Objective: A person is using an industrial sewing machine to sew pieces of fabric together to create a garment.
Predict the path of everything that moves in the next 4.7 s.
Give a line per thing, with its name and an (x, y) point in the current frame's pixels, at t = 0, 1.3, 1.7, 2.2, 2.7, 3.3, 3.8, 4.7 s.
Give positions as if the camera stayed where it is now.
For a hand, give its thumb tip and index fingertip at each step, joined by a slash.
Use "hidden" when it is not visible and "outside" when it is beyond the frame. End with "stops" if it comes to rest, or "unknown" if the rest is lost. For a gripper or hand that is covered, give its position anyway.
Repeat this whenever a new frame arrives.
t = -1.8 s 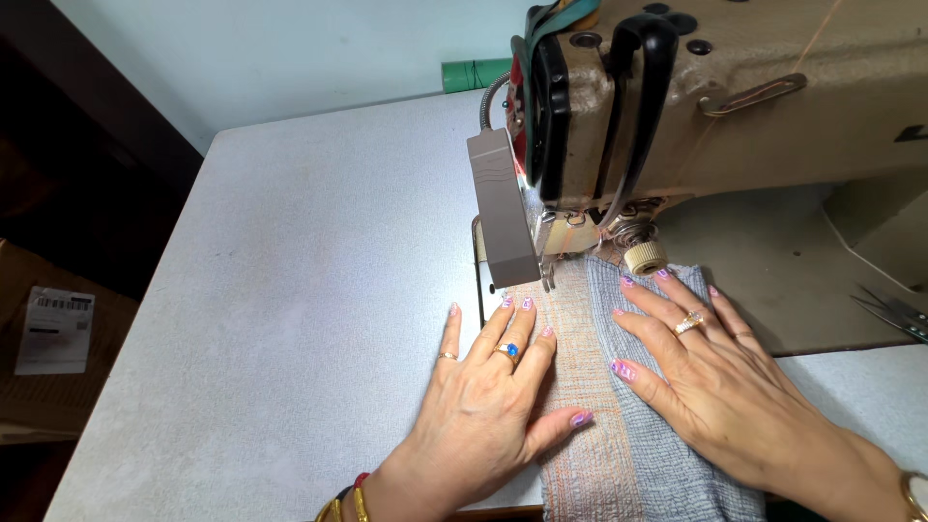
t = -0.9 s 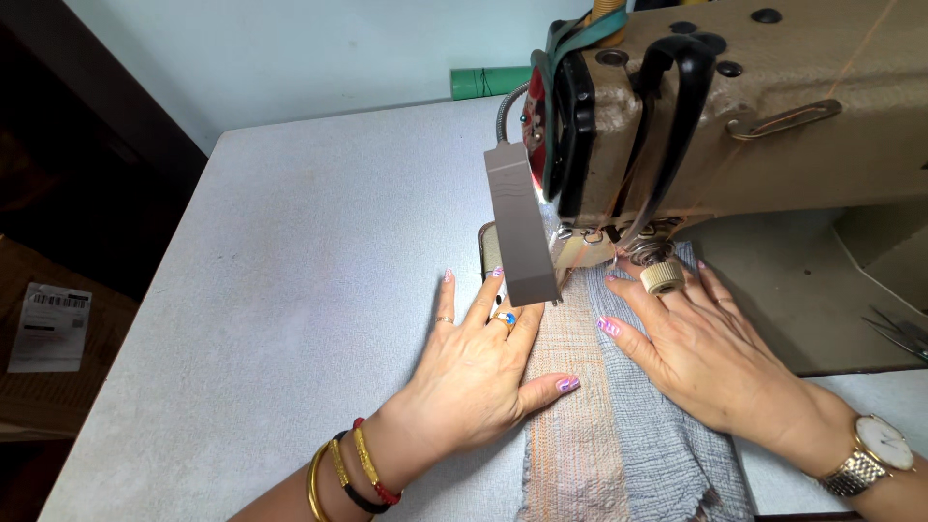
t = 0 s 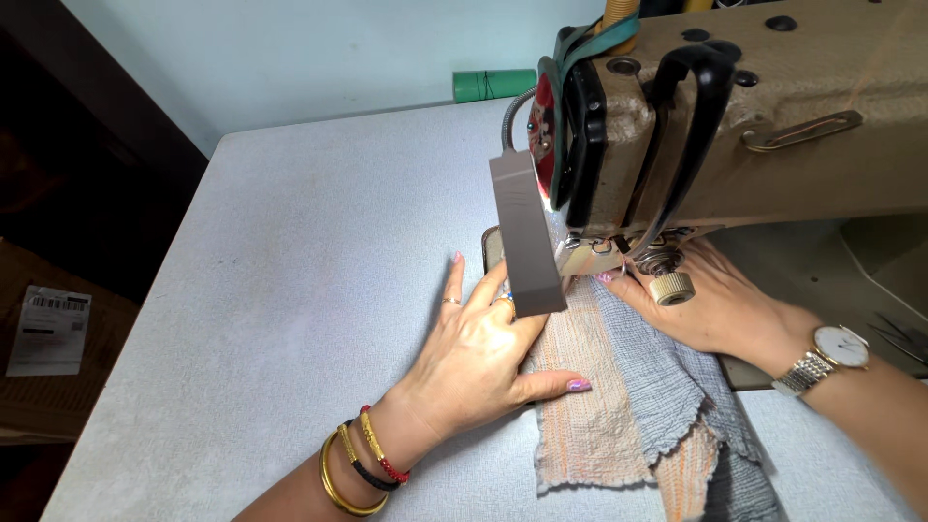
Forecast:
peach and blue-gray fabric piece: (609, 322) (589, 288) (577, 277) (561, 247) (555, 221) (418, 261) (424, 428) (543, 438)
left hand: (583, 386)/(561, 286) (567, 373)/(540, 332) (552, 349)/(547, 308) (531, 321)/(539, 289) (549, 211)/(537, 187) (470, 287)/(425, 270) (510, 394)/(524, 341) (609, 419)/(538, 356)
right hand: (608, 279)/(597, 240) (604, 322)/(593, 265) (596, 301)/(590, 272) (584, 281)/(574, 255) (597, 267)/(637, 282) (626, 269)/(651, 282) (610, 340)/(567, 337) (628, 320)/(581, 314)

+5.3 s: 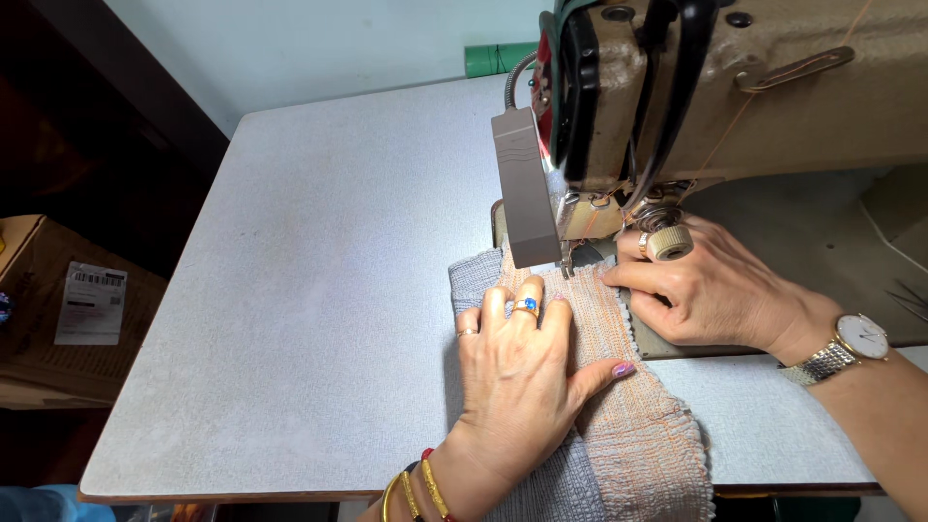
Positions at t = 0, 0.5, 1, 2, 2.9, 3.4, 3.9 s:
peach and blue-gray fabric piece: (573, 394) (565, 383) (554, 357) (553, 327) (542, 286) (539, 263) (534, 242)
left hand: (629, 370)/(555, 328) (619, 342)/(547, 296) (603, 314)/(551, 235) (589, 386)/(563, 334) (576, 333)/(552, 295) (560, 304)/(556, 262) (539, 272)/(547, 243)
right hand: (634, 278)/(602, 282) (642, 268)/(598, 263) (644, 264)/(595, 259) (640, 273)/(599, 277) stops

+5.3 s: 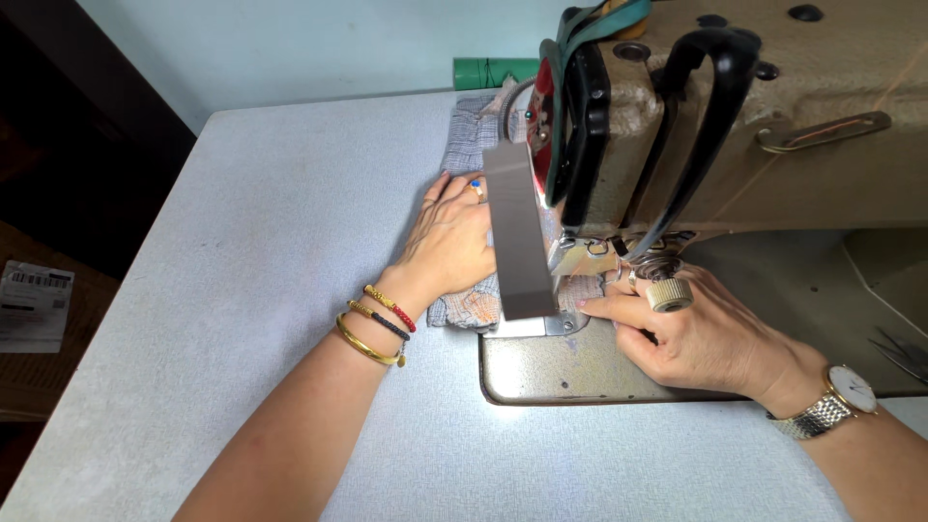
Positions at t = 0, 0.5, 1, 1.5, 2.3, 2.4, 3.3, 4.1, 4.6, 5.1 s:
peach and blue-gray fabric piece: (510, 203) (427, 263) (541, 440) (636, 452) (652, 450) (652, 448) (654, 423) (646, 399) (642, 383) (634, 365)
left hand: (517, 243)/(515, 230) (492, 286)/(467, 236) (539, 488)/(462, 469) outside/(577, 444) outside/(569, 365) outside/(571, 364) outside/(577, 344) (573, 479)/(565, 334) (570, 451)/(555, 354) (566, 421)/(552, 358)
right hand: (627, 316)/(580, 304) (610, 311)/(585, 297) (584, 396)/(597, 328) (641, 327)/(657, 288) (649, 338)/(657, 319) (651, 337)/(656, 323) (653, 322)/(649, 302) (643, 295)/(624, 244) (668, 313)/(642, 250) (658, 313)/(626, 260)

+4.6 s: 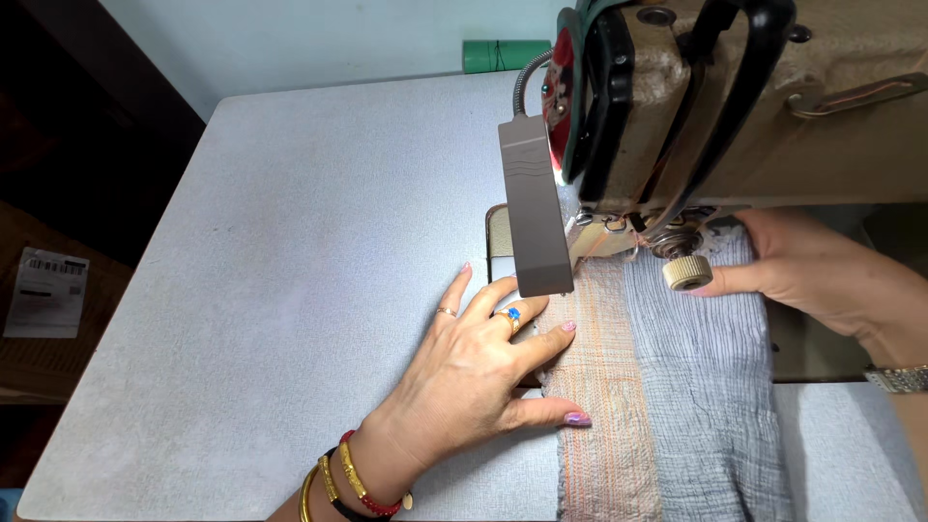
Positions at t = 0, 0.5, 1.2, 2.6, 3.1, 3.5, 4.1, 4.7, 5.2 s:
peach and blue-gray fabric piece: (655, 362) (648, 344) (641, 311) (629, 275) (625, 258) (618, 237) (589, 213) (433, 247) (487, 382)
left hand: (583, 428)/(568, 334) (580, 399)/(565, 337) (589, 418)/(572, 329) (571, 376)/(563, 338) (580, 380)/(571, 332) (576, 392)/(582, 298) (561, 203)/(552, 187) (417, 284)/(367, 275) (526, 469)/(529, 390)
right hand: (683, 293)/(656, 231) (672, 293)/(640, 241) (679, 250)/(644, 217) (683, 251)/(656, 244) (665, 265)/(649, 280) (662, 269)/(637, 240) (642, 256)/(627, 242) (674, 245)/(652, 241) (667, 258)/(651, 247)

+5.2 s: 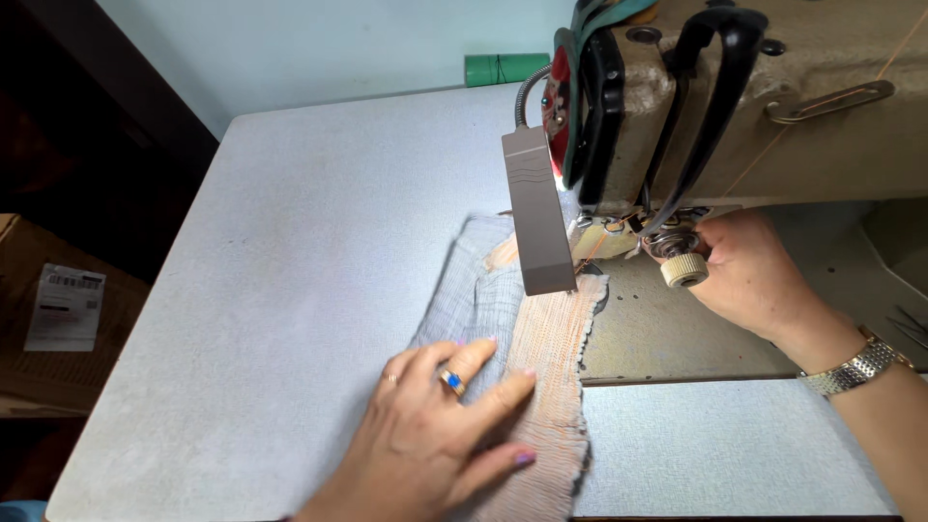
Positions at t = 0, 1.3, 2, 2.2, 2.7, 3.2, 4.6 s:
peach and blue-gray fabric piece: (493, 377) (558, 403) (560, 382) (555, 372) (546, 352) (538, 324) (520, 266)
left hand: (532, 459)/(534, 384) (631, 469)/(590, 390) (627, 444)/(589, 364) (617, 430)/(587, 357) (594, 401)/(571, 338) (583, 367)/(554, 312) (570, 368)/(554, 330)
right hand: (665, 257)/(649, 247) (631, 285)/(619, 279) (636, 287)/(621, 278) (630, 327)/(611, 319) (619, 344)/(603, 334) (615, 325)/(602, 312) (608, 329)/(601, 305)

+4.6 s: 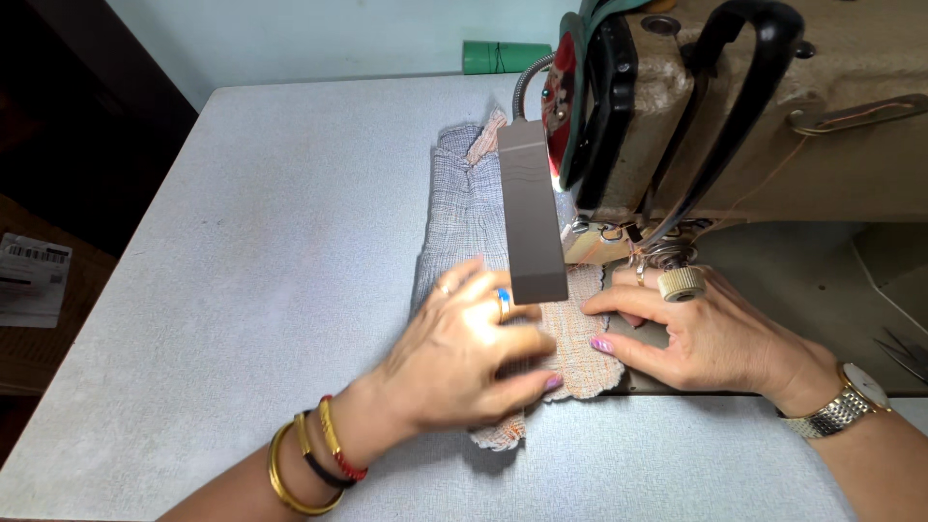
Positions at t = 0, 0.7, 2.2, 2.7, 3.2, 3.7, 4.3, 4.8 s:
peach and blue-gray fabric piece: (508, 268) (498, 250) (495, 182) (418, 260) (396, 386) (407, 405) (419, 371) (423, 363)
left hand: (554, 380)/(539, 339) (542, 357)/(548, 343) (500, 260)/(507, 235) (491, 348)/(466, 297) (562, 468)/(523, 368) (590, 456)/(562, 323) (585, 419)/(539, 321) (464, 383)/(456, 317)
right hand: (595, 339)/(590, 313) (597, 330)/(586, 320) (622, 292)/(580, 282) (637, 290)/(583, 267) (635, 287)/(591, 259) (635, 287)/(595, 263) (654, 289)/(605, 270) (572, 426)/(553, 354)

